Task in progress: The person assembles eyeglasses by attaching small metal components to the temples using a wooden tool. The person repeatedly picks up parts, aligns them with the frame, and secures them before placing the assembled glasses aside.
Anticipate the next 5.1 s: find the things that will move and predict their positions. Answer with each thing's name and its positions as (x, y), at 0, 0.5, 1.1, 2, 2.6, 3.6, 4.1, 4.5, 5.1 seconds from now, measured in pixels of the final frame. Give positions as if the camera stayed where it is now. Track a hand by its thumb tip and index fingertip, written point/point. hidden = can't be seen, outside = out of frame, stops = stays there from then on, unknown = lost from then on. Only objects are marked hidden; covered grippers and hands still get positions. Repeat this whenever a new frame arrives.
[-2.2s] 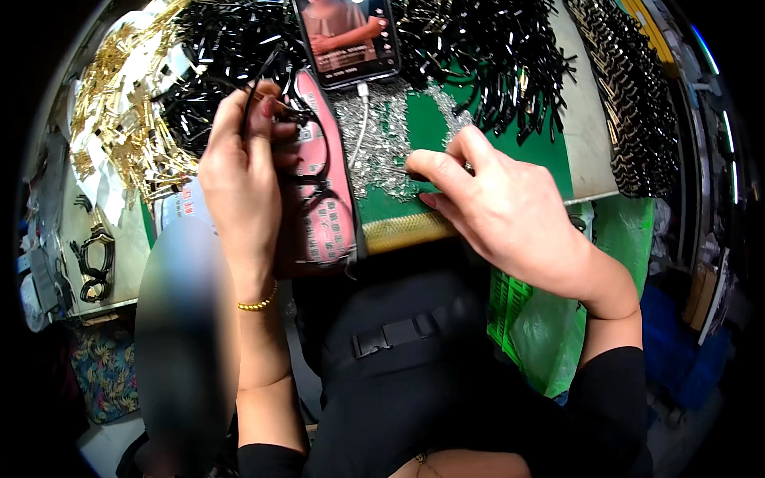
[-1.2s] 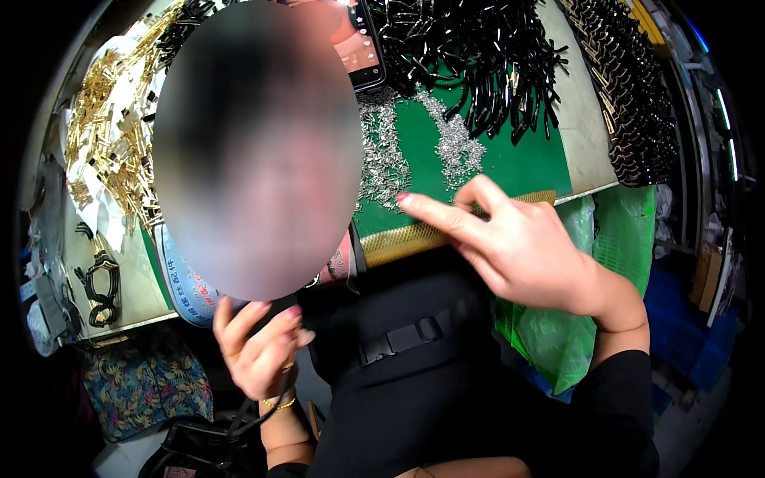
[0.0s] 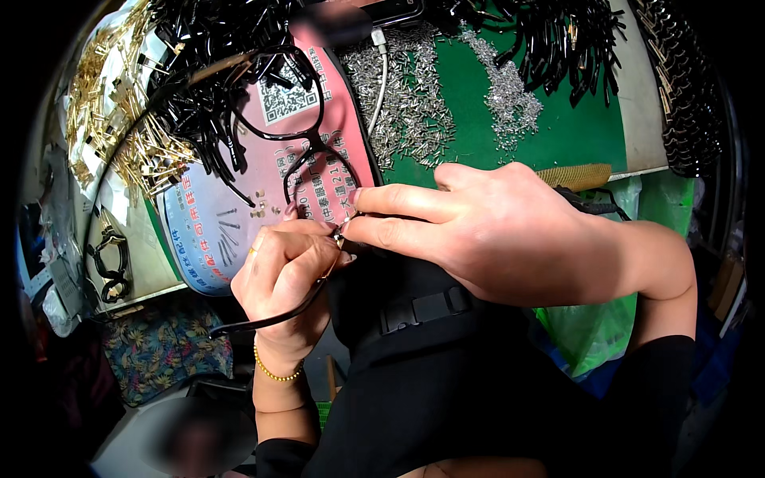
black eyeglass frame: (310, 141) (315, 133) (317, 139) (175, 223) (121, 259) hidden hidden hidden hidden
black electric screwdriver: (580, 203) (586, 205) (560, 204) hidden hidden (614, 33) (646, 120) (618, 141) (616, 163)
stack of folded eyeglasses: (110, 261) (110, 261) (110, 261) (110, 261) (121, 248) hidden hidden hidden hidden
black and gold temple arm: (293, 311) (287, 308) (306, 331) (142, 322) hidden hidden hidden hidden hidden
left hand: (334, 253)/(332, 248) (337, 244)/(325, 240) (346, 251)/(330, 245) (180, 221)/(166, 223) (126, 270)/(105, 270) unknown
right hand: (451, 236)/(373, 224) (443, 229)/(372, 220) (430, 231)/(370, 215) (555, 58)/(528, 37) (584, 47)/(587, 35) (603, 0)/outside (611, 102)/(619, 105) (587, 123)/(589, 122) (604, 113)/(596, 119)

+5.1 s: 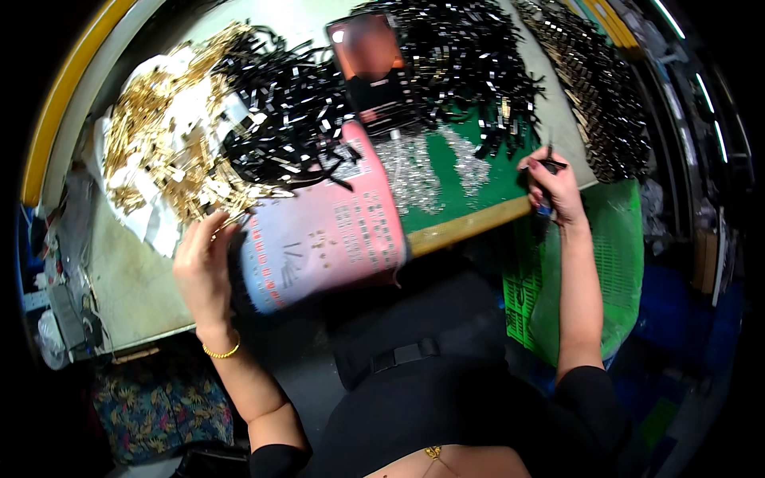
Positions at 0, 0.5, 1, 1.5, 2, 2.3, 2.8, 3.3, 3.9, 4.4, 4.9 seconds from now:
black electric screwdriver: (545, 191) (543, 196) (528, 204) (506, 220) (503, 217) (498, 217) (496, 216) (508, 240) (435, 223) (430, 183) (529, 199)
black plastic temple tip: (550, 164) (545, 169) (529, 182) (505, 208) (413, 176) (400, 179) (409, 181) (427, 176) (321, 198) (238, 222) (418, 322)
gold metal temple piece: (233, 220) (312, 246) (456, 226) (451, 244) (424, 226) (415, 230) (415, 229) (420, 222) hidden hidden hidden
black plastic temple tip: hidden hidden hidden hidden hidden hidden hidden hidden hidden (388, 202) (517, 196)
left hand: (230, 228)/(224, 216) (301, 254)/(300, 243) (448, 241)/(451, 229) (451, 252)/(453, 246) (430, 235)/(428, 216) (422, 238)/(416, 216) (421, 233)/(419, 222) (426, 232)/(428, 217) (351, 243)/(346, 215) (234, 236)/(223, 228) (395, 240)/(396, 232)
right hand: (531, 161)/(527, 167) (523, 169)/(521, 176) (498, 190)/(499, 192) (475, 218)/(471, 220) (501, 218)/(479, 199) (502, 216)/(478, 200) (503, 216)/(477, 199) (474, 230)/(443, 216) (427, 235)/(411, 198) (414, 208)/(386, 183) (512, 201)/(514, 193)

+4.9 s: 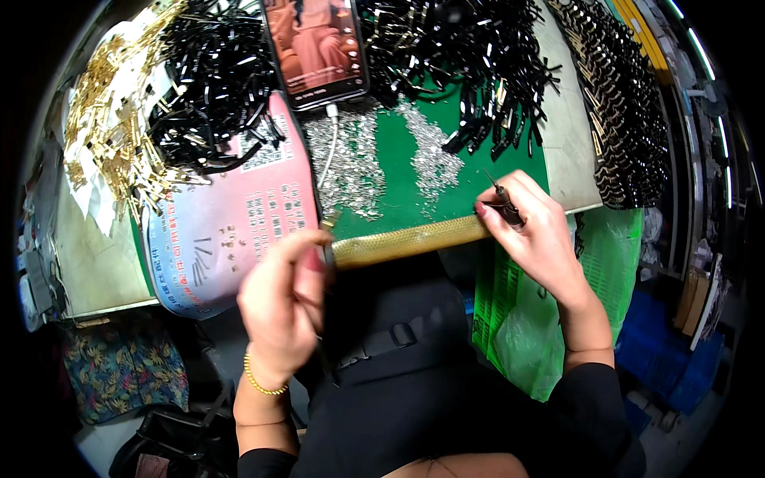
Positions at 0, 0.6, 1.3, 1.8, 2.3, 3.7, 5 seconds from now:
black eyeglass frame: hidden hidden hidden hidden hidden (299, 247) (312, 300)
black electric screwdriver: (512, 213) (471, 242) (467, 227) (476, 271) (489, 290) (442, 224) (401, 235)
black plastic temple tip: (325, 356) (387, 345) (317, 248) (311, 227) (397, 284) (209, 276) (228, 205)
gold metal temple piece: hidden hidden hidden (340, 263) hidden hidden (251, 251)
black plastic temple tip: (496, 206) (462, 225) (376, 169) (364, 161) (400, 183) (178, 166) (227, 191)
gold metal temple piece: (329, 225) (405, 268) (378, 231) (361, 224) (376, 231) hidden (287, 214)
left hand: (310, 249)/(315, 237) (399, 277)/(405, 271) (379, 247)/(383, 217) (362, 239)/(372, 217) (367, 243)/(373, 212) (250, 207)/(264, 184) (283, 224)/(289, 209)
right hand: (488, 211)/(492, 201) (429, 258)/(424, 254) (472, 229)/(444, 200) (437, 249)/(406, 213) (431, 256)/(413, 223) (443, 231)/(399, 201) (399, 252)/(328, 239)

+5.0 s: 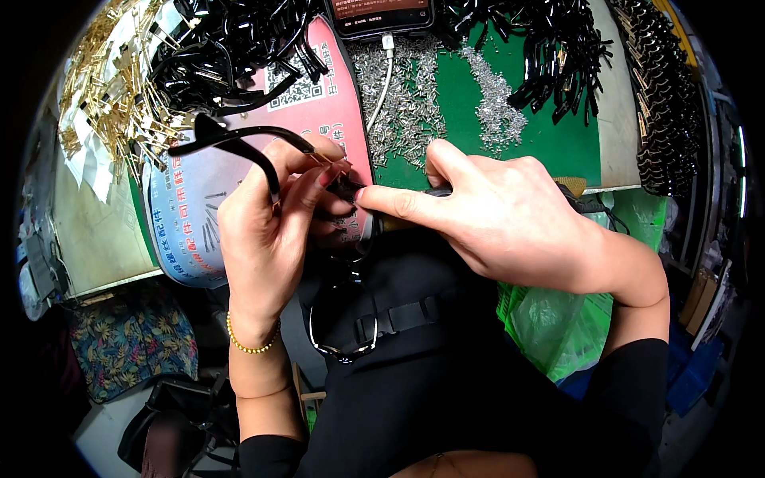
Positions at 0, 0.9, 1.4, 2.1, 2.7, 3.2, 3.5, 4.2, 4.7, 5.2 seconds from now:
black eyeglass frame: (344, 265) (344, 273) (349, 272) (318, 157) (314, 160) (314, 160) (316, 140) (306, 129) stops
black electric screwdriver: (460, 194) (459, 188) (473, 201) (496, 211) (490, 201) (498, 179) (494, 224) (560, 209) (558, 201) (559, 200)
black plastic temple tip: (249, 151) (270, 137) (284, 130) (215, 53) (111, 256) (204, 330) (259, 359) (242, 318) (233, 292) (290, 343)
gold metal temple piece: (277, 207) hidden hidden hidden (196, 233) (272, 269) (315, 286) (316, 246) (313, 238) (321, 250)
black plastic temple tip: (249, 131) (262, 129) (281, 107) (199, 12) (195, 8) (195, 8) (196, 21) (137, 58) (144, 55) (117, 92)
gold metal temple piece: (325, 161) (330, 164) (332, 156) (281, 51) (288, 46) (288, 46) (281, 38) (247, 35) (261, 28) (265, 23)
left hand: (319, 173)/(327, 155) (322, 181)/(328, 163) (331, 176)/(333, 157) (253, 49)/(257, 29) (154, 227)/(153, 173) (234, 233)/(226, 221) (337, 254)/(317, 259) (335, 241)/(316, 238) (330, 239)/(318, 226) (334, 239)/(326, 230)
right hand: (454, 213)/(374, 193) (442, 207)/(372, 184) (429, 205)/(369, 177) (472, 210)/(444, 159) (473, 196)/(426, 166) (486, 204)/(425, 159) (444, 241)/(377, 201) (432, 229)/(362, 210) (435, 229)/(363, 210) (433, 228)/(368, 209)

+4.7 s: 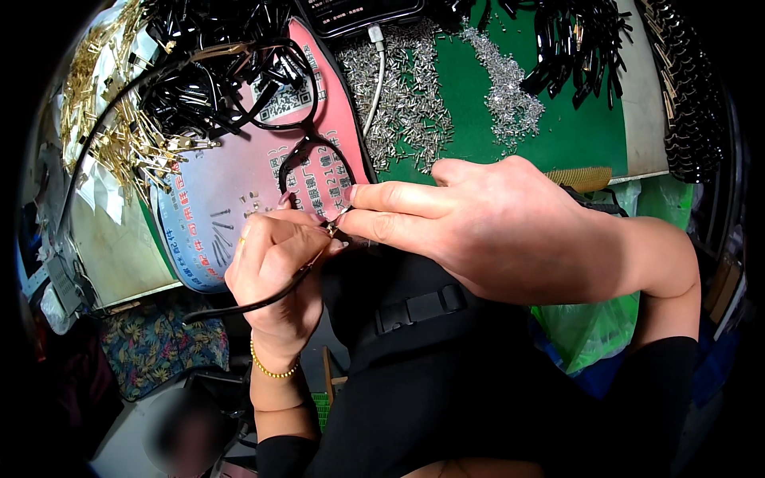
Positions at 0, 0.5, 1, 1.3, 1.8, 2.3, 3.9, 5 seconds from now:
black eyeglass frame: (305, 133) (307, 131) (315, 129) (293, 165) (115, 295) (124, 274) stops
black electric screwdriver: (580, 201) (580, 199) (552, 188) (616, 195) (631, 173) (643, 153) (545, 187) (540, 211)
black plastic temple tip: (245, 307) (303, 352) (288, 350) (217, 358) hidden hidden hidden hidden
gold metal temple piece: (320, 247) (329, 259) (328, 256) (273, 313) hidden hidden hidden hidden
black plastic temple tip: (108, 114) (94, 153) (97, 137) (95, 109) (95, 230) (103, 267) stops
black plastic temple tip: hidden hidden hidden hidden (554, 42) (643, 130) (463, 71) (435, 106)
gold metal temple piece: hidden hidden hidden hidden hidden (149, 172) (453, 157) (416, 184)
left hand: (339, 245)/(322, 237) (343, 244)/(330, 241) (334, 239)/(324, 240) (304, 271)/(287, 267) (104, 201)/(97, 209) (140, 178)/(135, 165) (464, 173)/(463, 142) (421, 198)/(430, 175)
right hand: (446, 232)/(367, 218) (444, 230)/(373, 215) (402, 226)/(367, 204) (487, 177)/(467, 145) (583, 67)/(572, 39) (607, 128)/(607, 126) (554, 190)/(521, 155) (532, 208)/(494, 169)

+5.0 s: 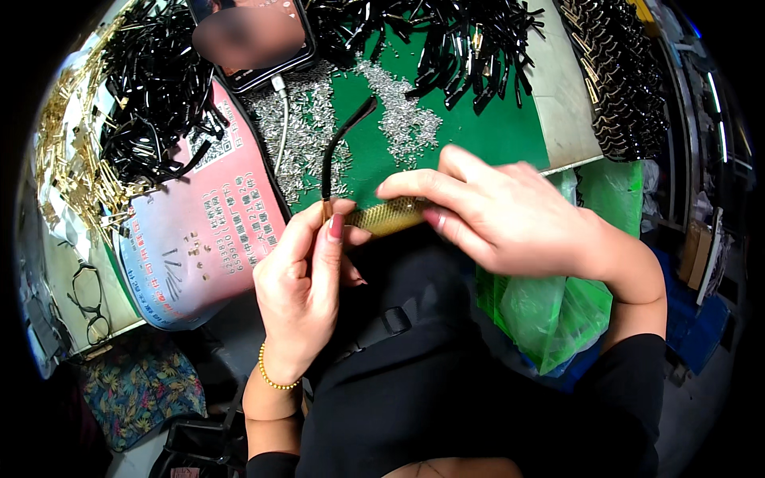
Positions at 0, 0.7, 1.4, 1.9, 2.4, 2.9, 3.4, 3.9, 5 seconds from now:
black electric screwdriver: (448, 217) (459, 255) (464, 259) (226, 192) (242, 147) (438, 181) (481, 214) (470, 207) (461, 231)
black plastic temple tip: (337, 139) (371, 140) (369, 142) (175, 234) (122, 205) (115, 207) (176, 253) (320, 328) hidden
gold metal temple piece: (327, 212) (350, 205) (350, 204) (206, 268) hidden hidden hidden hidden hidden
black plastic temple tip: hidden hidden hidden hidden (198, 161) (417, 182) (469, 192) (459, 175) (460, 208)
gold metal temple piece: hidden hidden hidden hidden hidden hidden (120, 209) (369, 238) (376, 248)
left hand: (332, 223)/(341, 202) (351, 223)/(342, 192) (353, 219)/(342, 188) (216, 262)/(213, 245) (114, 230)/(106, 216) (120, 213)/(111, 212) (114, 228)/(115, 200) (355, 263)/(352, 233) (368, 254)/(366, 232)
right hand: (441, 216)/(396, 186) (413, 233)/(369, 193) (410, 236)/(382, 196) (261, 196)/(219, 176) (224, 185)/(223, 158) (375, 237)/(405, 209) (423, 230)/(439, 219) (410, 190)/(436, 191) (403, 224)/(415, 221)

